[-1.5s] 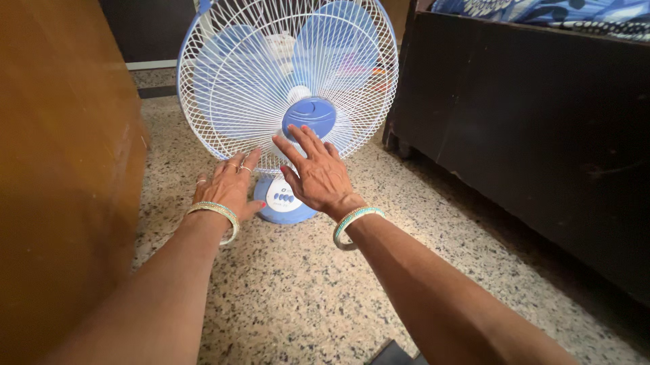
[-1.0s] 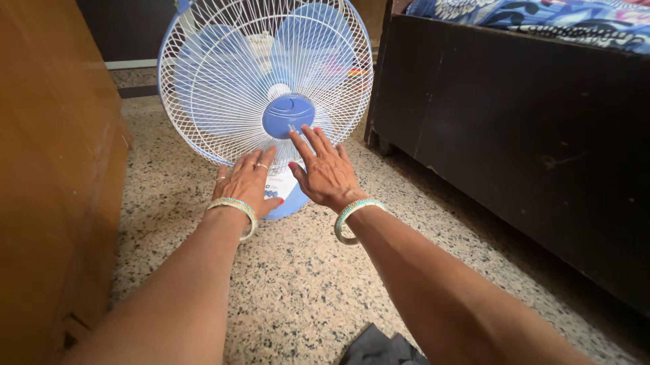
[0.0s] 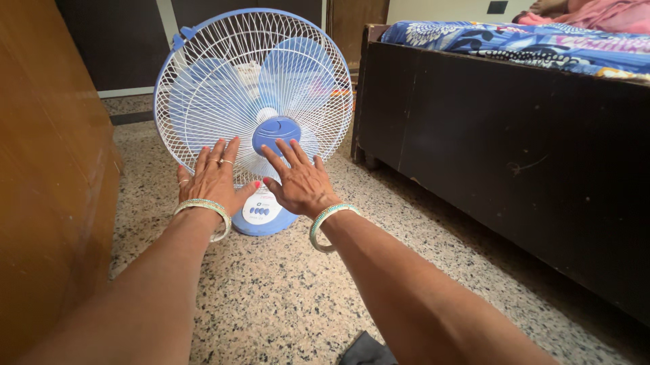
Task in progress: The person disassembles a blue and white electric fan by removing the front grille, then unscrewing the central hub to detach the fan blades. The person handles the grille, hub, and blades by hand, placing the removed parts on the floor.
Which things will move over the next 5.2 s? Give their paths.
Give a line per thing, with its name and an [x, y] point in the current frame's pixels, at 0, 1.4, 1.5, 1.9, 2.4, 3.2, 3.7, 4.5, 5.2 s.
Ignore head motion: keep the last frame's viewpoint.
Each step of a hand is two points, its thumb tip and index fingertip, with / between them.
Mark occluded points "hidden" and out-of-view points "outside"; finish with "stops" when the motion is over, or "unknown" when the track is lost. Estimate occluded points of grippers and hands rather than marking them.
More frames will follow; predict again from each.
left hand: [257, 186]/[235, 140] [266, 188]/[244, 149] [267, 191]/[245, 152] [269, 189]/[251, 145] [257, 186]/[246, 138] [248, 184]/[238, 140] [239, 179]/[226, 131] [237, 168]/[220, 118] [231, 149]/[204, 90]
right hand: [264, 180]/[265, 146] [267, 180]/[265, 146] [267, 178]/[265, 144] [267, 179]/[263, 146] [260, 172]/[257, 140] [257, 179]/[247, 145] [260, 175]/[250, 141] [259, 165]/[248, 127] [252, 142]/[240, 98]

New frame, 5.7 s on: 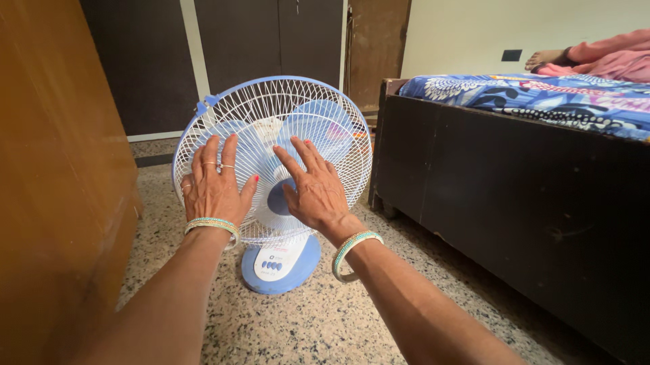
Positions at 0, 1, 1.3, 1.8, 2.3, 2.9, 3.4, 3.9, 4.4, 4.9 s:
left hand: [256, 180]/[231, 137] [228, 164]/[187, 130] [230, 165]/[189, 131] [232, 167]/[193, 130] [244, 175]/[199, 128] [224, 158]/[195, 123] [206, 139]/[191, 119] [202, 126]/[195, 117] stops
right hand: [287, 187]/[277, 147] [270, 182]/[258, 137] [270, 183]/[257, 138] [274, 188]/[258, 143] [259, 133]/[277, 75] [262, 161]/[260, 109] [252, 147]/[244, 103] [241, 128]/[242, 95] [236, 107]/[245, 87] [238, 111]/[245, 89]

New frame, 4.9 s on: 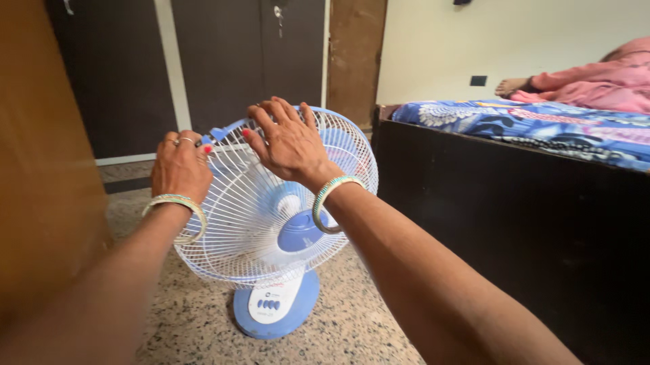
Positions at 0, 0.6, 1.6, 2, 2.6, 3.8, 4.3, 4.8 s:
left hand: [204, 148]/[197, 140] [206, 149]/[199, 143] [188, 151]/[183, 155] [192, 170]/[168, 161] [226, 214]/[180, 168] outside outside outside/[295, 362]
right hand: [245, 133]/[252, 111] [245, 133]/[252, 111] [270, 167]/[245, 135] [276, 168]/[250, 140] [289, 181]/[253, 150] outside outside [342, 338]/[332, 323]

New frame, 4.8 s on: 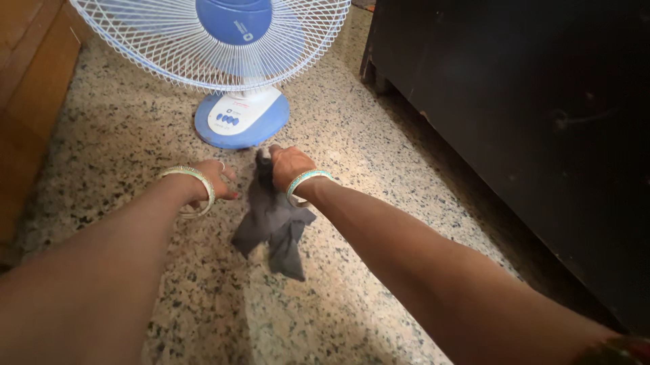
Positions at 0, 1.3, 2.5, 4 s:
dark grey cloth: [274, 218] [236, 119] stops
left hand: [239, 198]/[234, 178] outside outside outside
right hand: [281, 165]/[276, 151] outside outside outside

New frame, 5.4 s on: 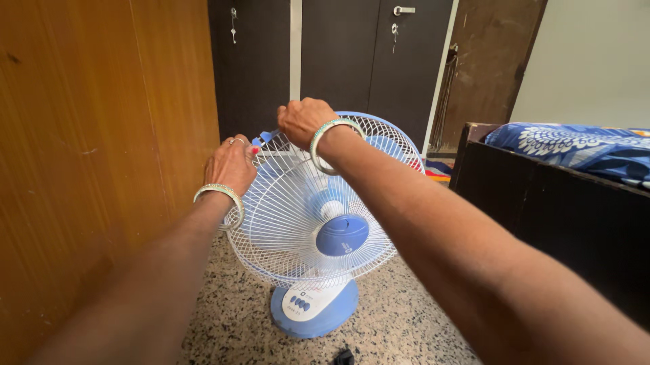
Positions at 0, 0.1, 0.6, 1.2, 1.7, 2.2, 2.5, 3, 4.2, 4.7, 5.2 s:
white wire front grille with blue centre cap: [342, 234] [342, 234] [339, 237] [340, 236] [340, 238] [338, 237] [341, 236] [337, 237] [374, 279] [377, 279] [378, 314]
left hand: [250, 147]/[247, 150] [252, 147]/[246, 149] [255, 146]/[252, 144] [255, 141]/[253, 143] [251, 147]/[249, 148] [245, 143]/[247, 143] [279, 142]/[271, 125] [273, 142]/[279, 128] [292, 163]/[304, 188] [285, 169]/[294, 190] [295, 199]/[277, 214]
right hand: [286, 119]/[293, 117] [283, 120]/[291, 117] [283, 126]/[290, 122] [279, 124]/[283, 115] [280, 125]/[289, 120] [283, 116]/[291, 117] [286, 116]/[291, 118] [298, 119]/[306, 113] [337, 190]/[346, 201] [333, 207]/[350, 212] [332, 198]/[352, 205]

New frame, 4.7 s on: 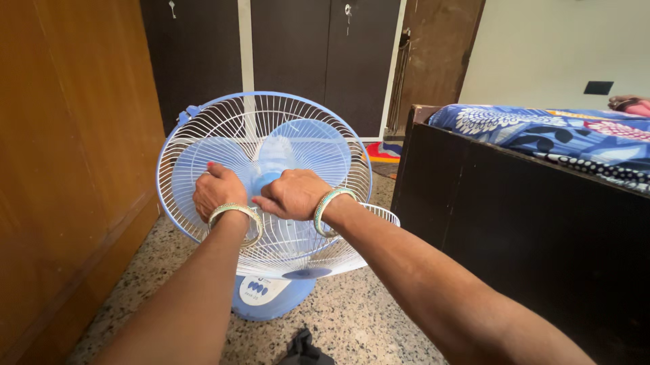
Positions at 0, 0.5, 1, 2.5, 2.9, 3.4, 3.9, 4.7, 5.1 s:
white wire front grille with blue centre cap: [306, 270] [306, 304] [347, 326] [387, 334] [400, 336] [394, 331] stops
dark grey cloth: [304, 350] [304, 350] [304, 350] [304, 350] [304, 350] [304, 350] outside outside outside
left hand: [210, 162]/[224, 183] [225, 192]/[207, 208] [255, 229]/[245, 259] [314, 310]/[312, 316] [318, 312]/[320, 318] [318, 327]/[311, 327] outside/[289, 364] outside/[255, 361] [303, 344]/[287, 321]
right hand: [256, 201]/[277, 206] [251, 192]/[276, 198] [274, 232]/[291, 221] [334, 358]/[335, 347] outside/[351, 364] [332, 353]/[327, 341] outside/[324, 362] outside/[324, 353] [322, 360]/[320, 346]

